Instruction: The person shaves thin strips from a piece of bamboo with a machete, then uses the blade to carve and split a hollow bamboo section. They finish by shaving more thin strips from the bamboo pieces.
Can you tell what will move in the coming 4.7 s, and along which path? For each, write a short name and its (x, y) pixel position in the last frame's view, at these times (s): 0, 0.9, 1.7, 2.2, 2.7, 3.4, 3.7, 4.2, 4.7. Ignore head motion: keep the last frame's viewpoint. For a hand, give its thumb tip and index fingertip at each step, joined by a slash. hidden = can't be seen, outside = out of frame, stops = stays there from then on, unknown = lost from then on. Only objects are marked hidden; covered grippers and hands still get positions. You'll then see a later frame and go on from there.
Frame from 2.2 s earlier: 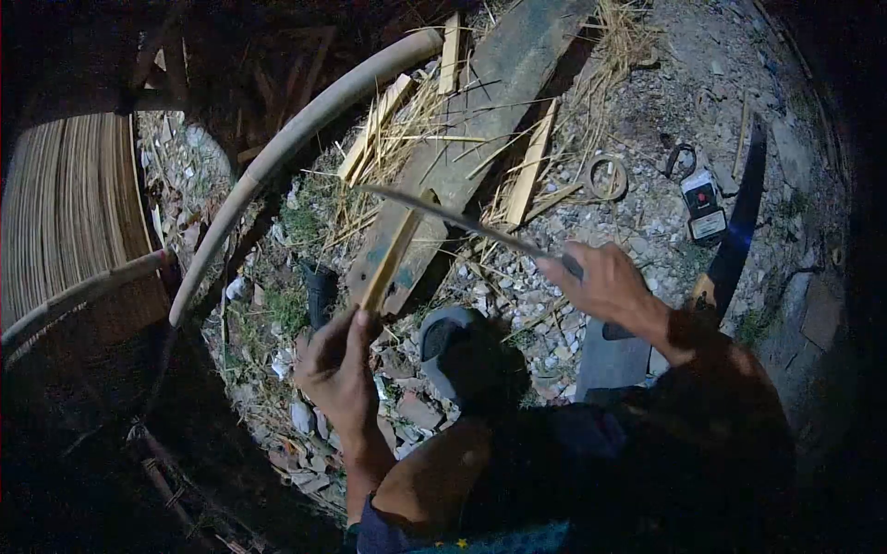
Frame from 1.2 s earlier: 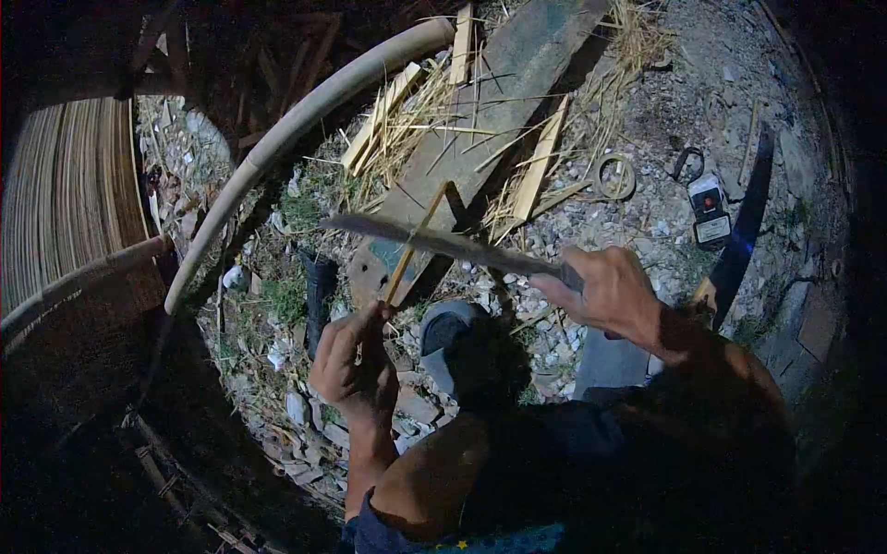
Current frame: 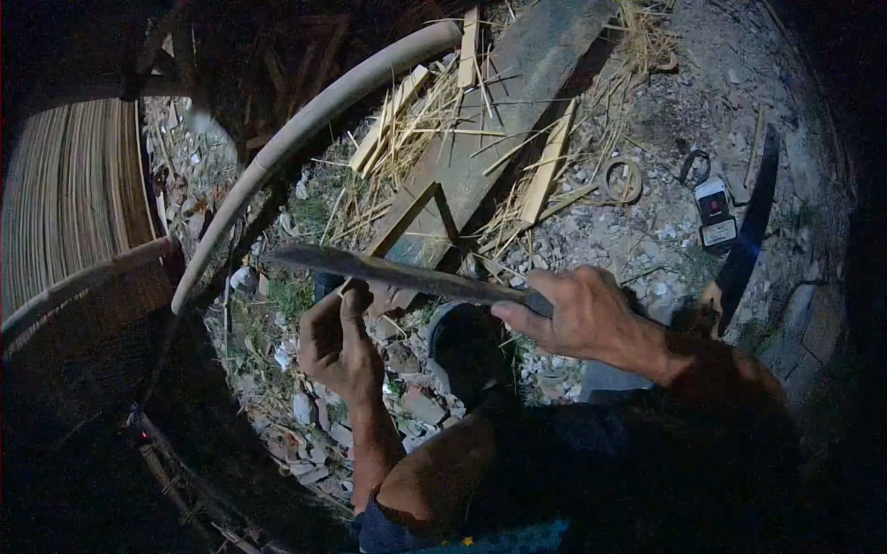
machete: (413, 278) (525, 173) (511, 184) (466, 240) (474, 228) (437, 279) (436, 265) (467, 240) (502, 218)
split bamboo piece: (389, 237) (358, 303) (347, 231) (393, 227) (385, 232) (432, 234) (421, 242) (419, 245) (408, 248)
left hand: (349, 295)/(342, 294) (351, 303)/(351, 311) (341, 240)/(312, 211) (361, 261)/(348, 253) (346, 265)/(334, 263) (389, 292)/(356, 272) (399, 293)/(368, 280) (398, 297)/(372, 284) (376, 293)/(342, 278)
right hand: (507, 309)/(546, 302) (588, 239)/(604, 254) (588, 251)/(602, 262) (547, 295)/(575, 302) (538, 282)/(571, 280) (528, 318)/(563, 313) (530, 309)/(565, 306) (536, 282)/(571, 279) (561, 254)/(587, 258)

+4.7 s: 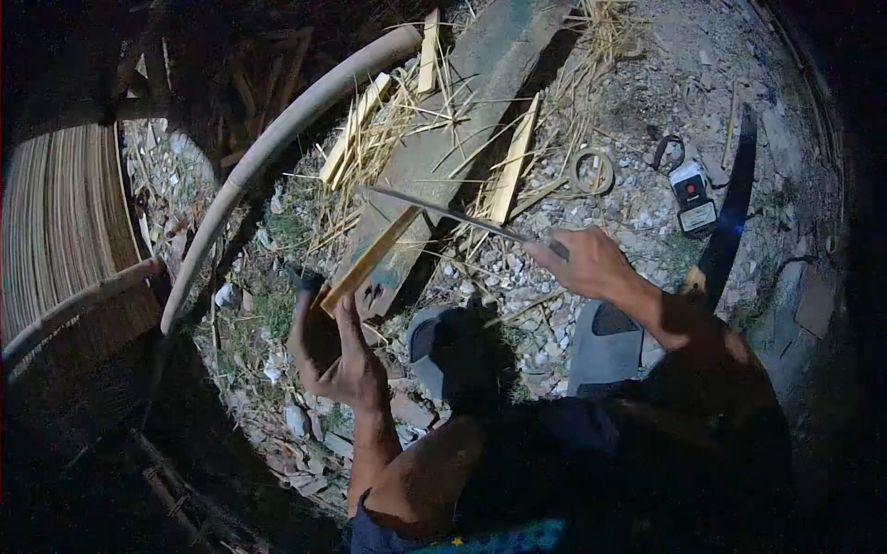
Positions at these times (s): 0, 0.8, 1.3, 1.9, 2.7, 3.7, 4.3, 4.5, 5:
machete: (468, 220) (439, 231) (463, 226) (378, 242) (458, 213) (459, 215) (378, 232) (358, 258) (396, 244)
split bamboo piece: (371, 258) (381, 258) (369, 255) (357, 243) (333, 257) hidden hidden hidden hidden
split bamboo piece: (352, 126) (352, 126) (352, 126) (352, 126) (352, 126) (317, 157) (356, 230) stops
left hand: (344, 304)/(310, 291) (346, 328)/(331, 312) (330, 297)/(310, 284) (305, 289)/(308, 288) (264, 294)/(273, 292) (284, 203)/(274, 199) (334, 272)/(318, 261) (335, 275)/(326, 270) (336, 279)/(327, 272)
right hand: (530, 252)/(559, 253) (512, 282)/(553, 280) (529, 260)/(566, 267) (461, 282)/(506, 277) (528, 245)/(557, 239) (526, 253)/(556, 255) (492, 297)/(517, 298) (478, 315)/(516, 315) (499, 302)/(529, 300)

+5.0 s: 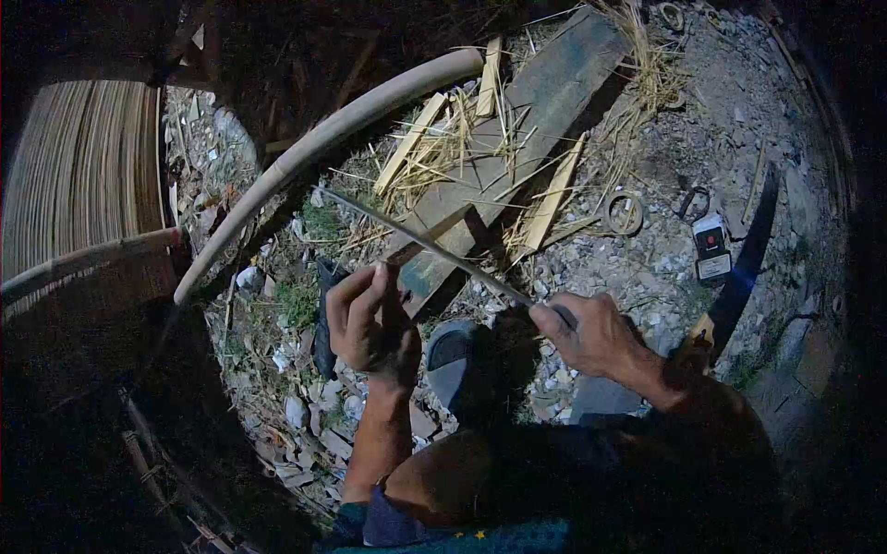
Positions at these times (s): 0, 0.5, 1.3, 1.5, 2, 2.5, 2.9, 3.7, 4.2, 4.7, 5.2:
machete: (443, 253) (510, 241) (459, 248) (489, 240) (431, 282) (453, 274) (505, 237) (451, 254) (482, 239) (511, 230) (512, 229)
split bamboo piece: (427, 237) (417, 243) (414, 243) (412, 247) (430, 235) (428, 237) (423, 237) (398, 237) (393, 238) (401, 245) (415, 188)
left hand: (388, 276)/(385, 268) (393, 296)/(362, 275) (365, 285)/(363, 277) (368, 282)/(361, 275) (388, 280)/(381, 271) (388, 283)/(379, 268) (380, 279)/(367, 265) (344, 278)/(341, 278) (339, 285)/(338, 283) (348, 290)/(349, 294) (431, 208)/(420, 180)
right hand: (532, 320)/(557, 323) (563, 289)/(588, 299) (524, 306)/(554, 307) (540, 291)/(568, 297) (525, 336)/(555, 338) (539, 318)/(565, 323) (560, 285)/(583, 292) (519, 308)/(554, 310) (545, 285)/(579, 285) (566, 276)/(587, 292) (573, 275)/(593, 298)

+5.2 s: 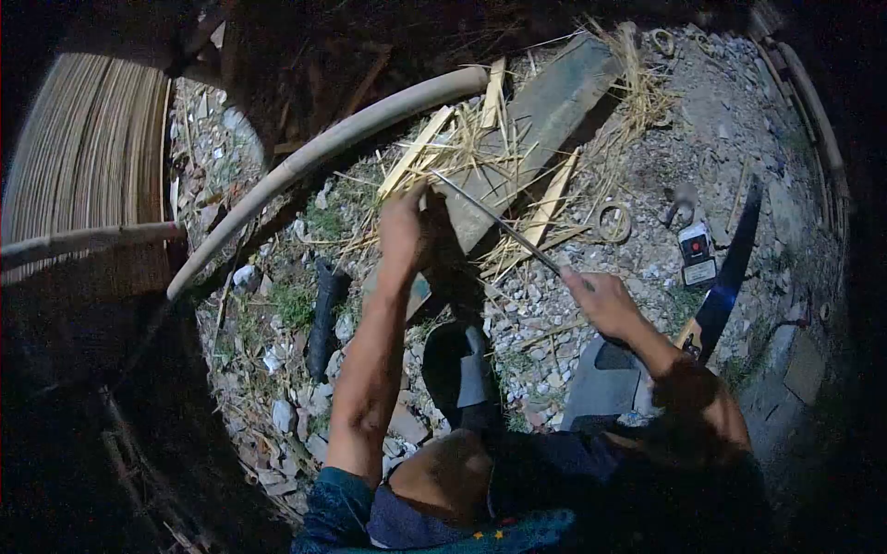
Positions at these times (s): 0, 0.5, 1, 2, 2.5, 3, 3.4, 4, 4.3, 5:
machete: (510, 231) (516, 227) (474, 250) (452, 284) (496, 255) (441, 292) (470, 266) (510, 250) stops
split bamboo piece: (420, 191) (423, 213) (419, 227) (449, 247) (442, 251) (435, 245) (429, 252) (422, 262) (283, 144) hidden
left hand: (435, 210)/(426, 183) (377, 230)/(362, 205) (376, 263)/(359, 247) (399, 304)/(385, 278) (403, 298)/(389, 284) (382, 285)/(371, 279) (375, 292)/(369, 290) (360, 299)/(356, 295) (253, 222)/(267, 215) (390, 186)/(374, 178)
right hand: (567, 273)/(585, 298) (562, 267)/(576, 290) (539, 288)/(564, 299) (535, 317)/(568, 324) (550, 304)/(584, 313) (520, 330)/(556, 332) (527, 321)/(562, 322) (565, 294)/(592, 299) stops

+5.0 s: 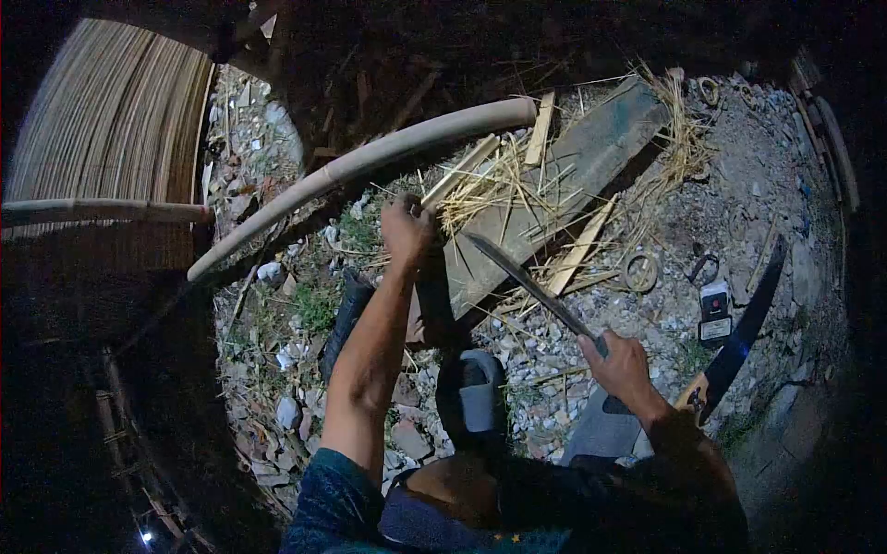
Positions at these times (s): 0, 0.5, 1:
split bamboo piece: (459, 172) (406, 207) (395, 252)
left hand: (429, 208)/(413, 198) (359, 242)/(352, 214) (357, 260)/(356, 245)

